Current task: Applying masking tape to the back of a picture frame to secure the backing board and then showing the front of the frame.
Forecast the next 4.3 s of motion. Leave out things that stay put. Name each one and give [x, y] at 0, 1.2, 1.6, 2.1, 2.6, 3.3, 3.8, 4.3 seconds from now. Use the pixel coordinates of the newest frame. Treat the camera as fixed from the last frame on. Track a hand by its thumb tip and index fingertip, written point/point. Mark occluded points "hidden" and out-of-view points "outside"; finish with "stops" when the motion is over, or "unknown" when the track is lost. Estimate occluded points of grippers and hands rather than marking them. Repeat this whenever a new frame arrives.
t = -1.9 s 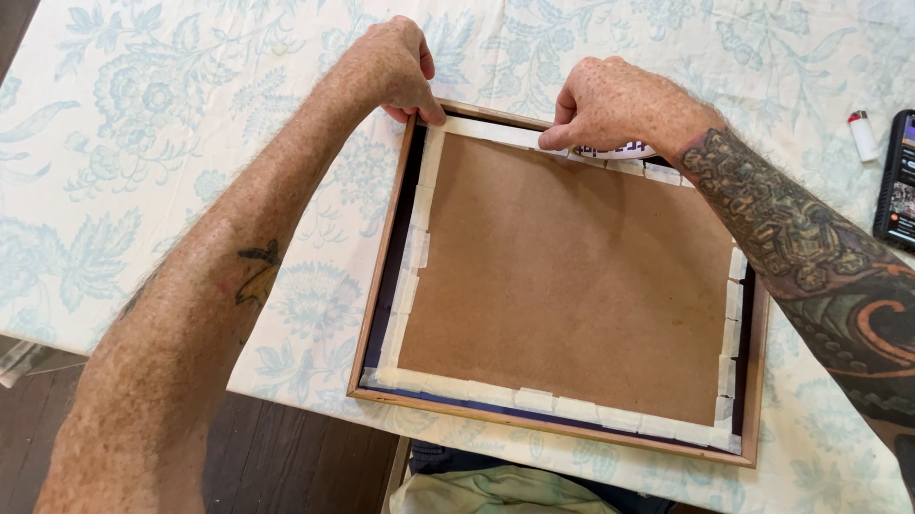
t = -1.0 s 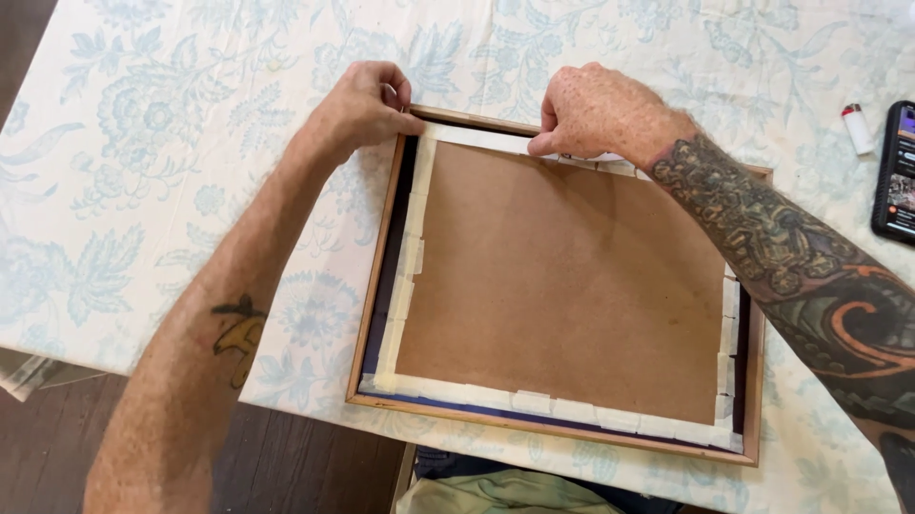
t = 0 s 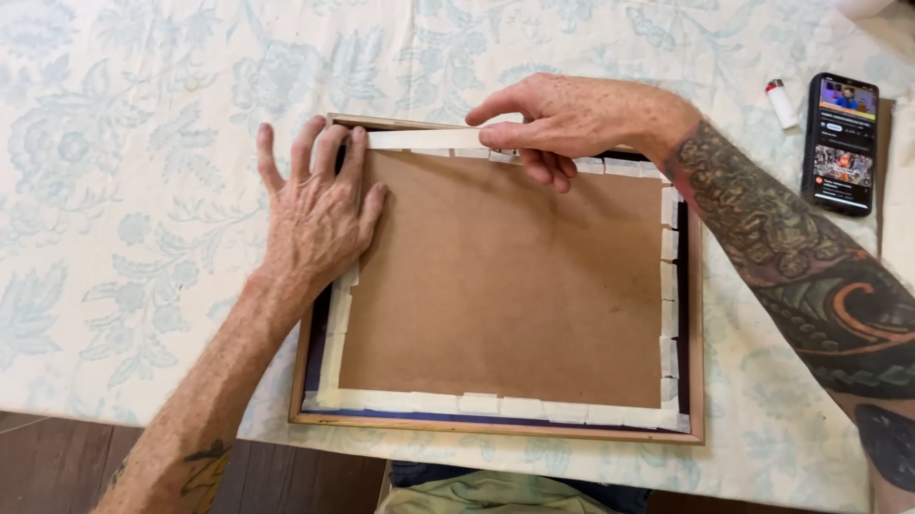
roll of masking tape: [540, 153] [779, 185] [796, 192] [766, 188] [757, 185] stops
left hand: [380, 186]/[358, 130] [381, 194]/[362, 139] [384, 193]/[364, 140] [381, 194]/[358, 136] [378, 193]/[356, 135] [379, 195]/[356, 136] [380, 193]/[353, 132] [468, 216]/[401, 133]
right hand: [483, 138]/[465, 126] [716, 173]/[728, 184] [696, 163]/[771, 176] [665, 184]/[730, 180] [659, 182]/[724, 179] [657, 184]/[719, 179] [660, 181]/[718, 177] [661, 180]/[706, 177]

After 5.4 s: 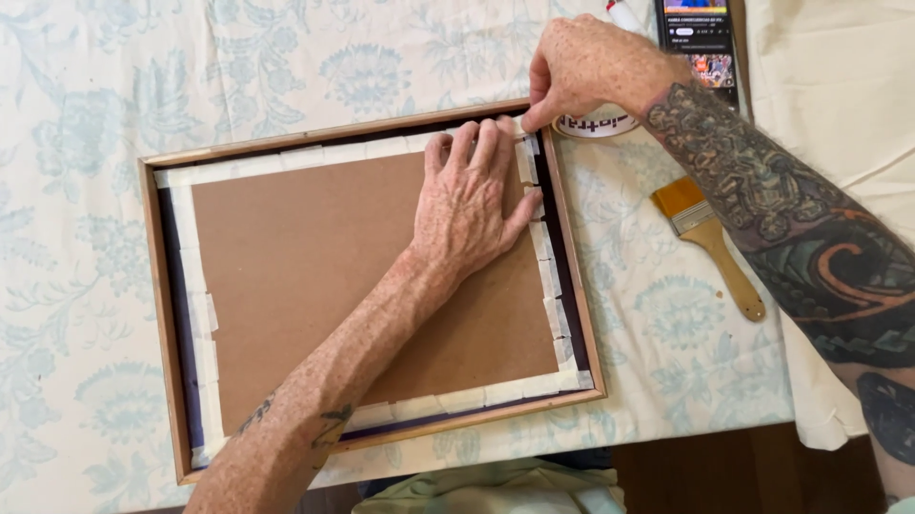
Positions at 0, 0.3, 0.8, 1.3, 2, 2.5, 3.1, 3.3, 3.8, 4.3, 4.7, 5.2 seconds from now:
roll of masking tape: [596, 117] [594, 121] [635, 120] [688, 119] [683, 288] [686, 289] stops
left hand: [540, 195]/[506, 123] [540, 193]/[509, 120] [537, 191]/[512, 117] [541, 193]/[514, 115] [536, 186]/[523, 121] [533, 183]/[520, 123] [518, 190]/[503, 133] [457, 210]/[428, 146] [309, 223]/[270, 169] [270, 229]/[174, 178] [273, 229]/[170, 172] [205, 168]/[202, 152]
right hand: [523, 126]/[546, 115] [525, 126]/[538, 118] [521, 120]/[530, 118] [622, 121]/[632, 116] [616, 299]/[619, 287] [594, 234]/[585, 197] [521, 186]/[502, 118] [519, 182]/[505, 119] [515, 187]/[503, 127] [509, 189]/[502, 125] [503, 193]/[518, 121] [582, 284]/[578, 242]

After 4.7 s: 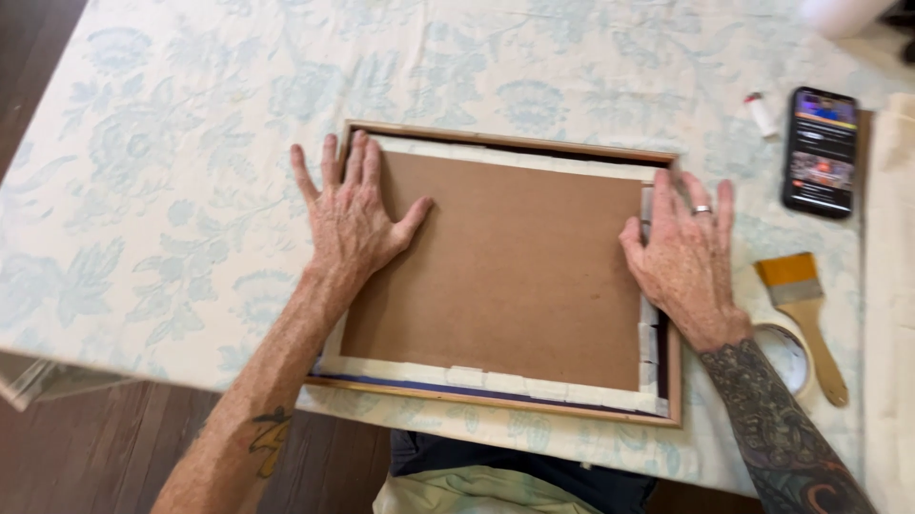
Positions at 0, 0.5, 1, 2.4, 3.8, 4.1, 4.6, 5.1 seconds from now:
wooden picture frame with brown backing board: [503, 267] [501, 274] [454, 250] [507, 237] stops
left hand: [432, 199]/[371, 134] [385, 141]/[386, 129] [271, 234]/[268, 204] [369, 244]/[377, 203] [369, 403]/[381, 376] [374, 399]/[377, 379] [380, 400]/[388, 377] [387, 407]/[392, 379]
right hand: [631, 221]/[661, 167] [682, 317]/[684, 282] [592, 147]/[572, 132] [439, 145]/[414, 126] [528, 451]/[496, 408] [411, 435]/[379, 382] [591, 465]/[589, 405] [591, 469]/[593, 419]

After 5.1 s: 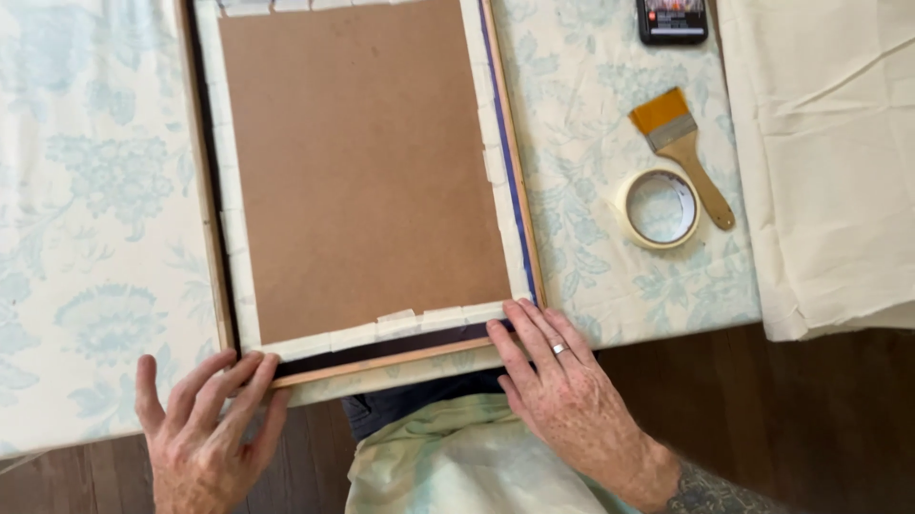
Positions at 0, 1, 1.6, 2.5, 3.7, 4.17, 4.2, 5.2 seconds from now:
roll of masking tape: [658, 208] [658, 208] [658, 208] [658, 208] [556, 150] outside outside outside
left hand: [281, 387]/[272, 357] [513, 354]/[497, 299] [505, 262]/[512, 172] [472, 24]/outside [526, 105]/[537, 90] outside outside [217, 5]/outside
right hand: [507, 368]/[492, 320] [524, 322]/[514, 291] [525, 322]/[518, 301] [530, 318]/[520, 298] [573, 97]/[530, 66] outside outside outside

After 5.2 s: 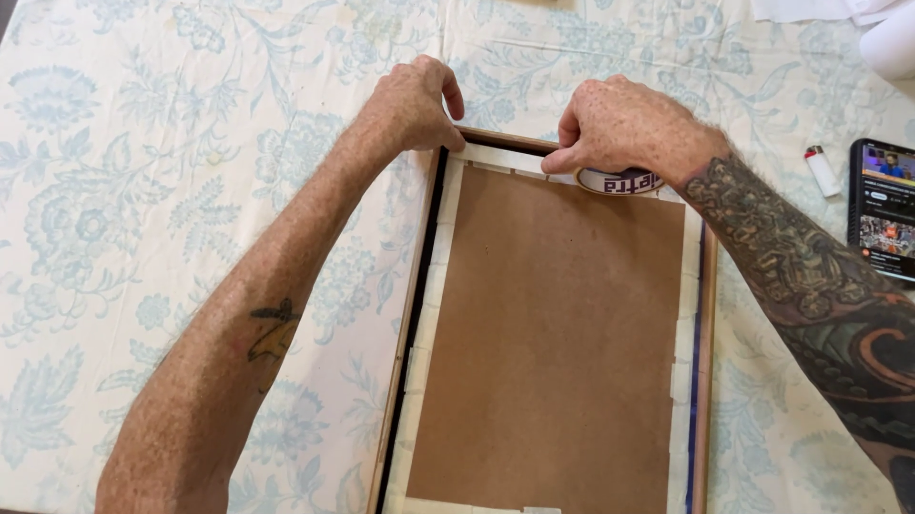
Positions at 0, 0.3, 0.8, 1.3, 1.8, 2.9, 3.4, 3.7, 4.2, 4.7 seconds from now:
roll of masking tape: [620, 174] [617, 175] [613, 174] [613, 176] [611, 176] [610, 177] [602, 180] [632, 187] [739, 192] [820, 217]
left hand: [461, 150]/[454, 123] [457, 153]/[454, 119] [455, 155]/[453, 118] [455, 156]/[451, 116] [456, 158]/[453, 117] [453, 148]/[435, 128] [482, 209]/[468, 152] [487, 208]/[467, 146] [494, 214]/[472, 150] [491, 216]/[469, 152]
right hand: [547, 168]/[580, 170] [546, 169]/[581, 171] [544, 171]/[574, 169] [543, 172]/[571, 167] [544, 171]/[573, 168] [541, 170]/[570, 158] [550, 169]/[571, 164] [554, 167]/[546, 160] [661, 170]/[645, 168] [734, 184]/[769, 207]

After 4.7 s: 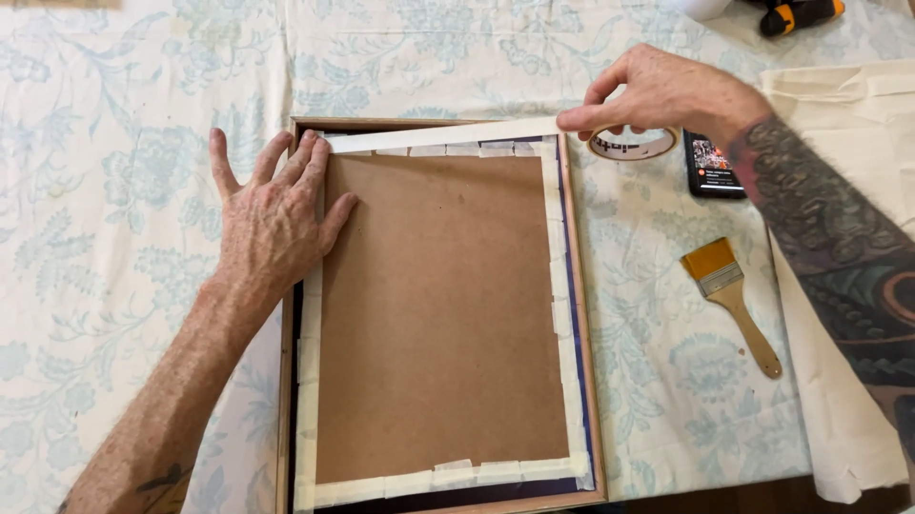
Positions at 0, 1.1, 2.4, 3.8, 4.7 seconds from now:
roll of masking tape: [631, 140] [631, 135] [621, 145] [619, 149] [614, 150]
left hand: [353, 195]/[318, 137] [352, 191]/[317, 134] [353, 192]/[318, 135] [353, 192]/[317, 135] [472, 205]/[409, 140]
right hand: [554, 124]/[592, 140] [542, 124]/[572, 132] [533, 151]/[575, 144] [533, 152]/[573, 124] [530, 152]/[560, 125]

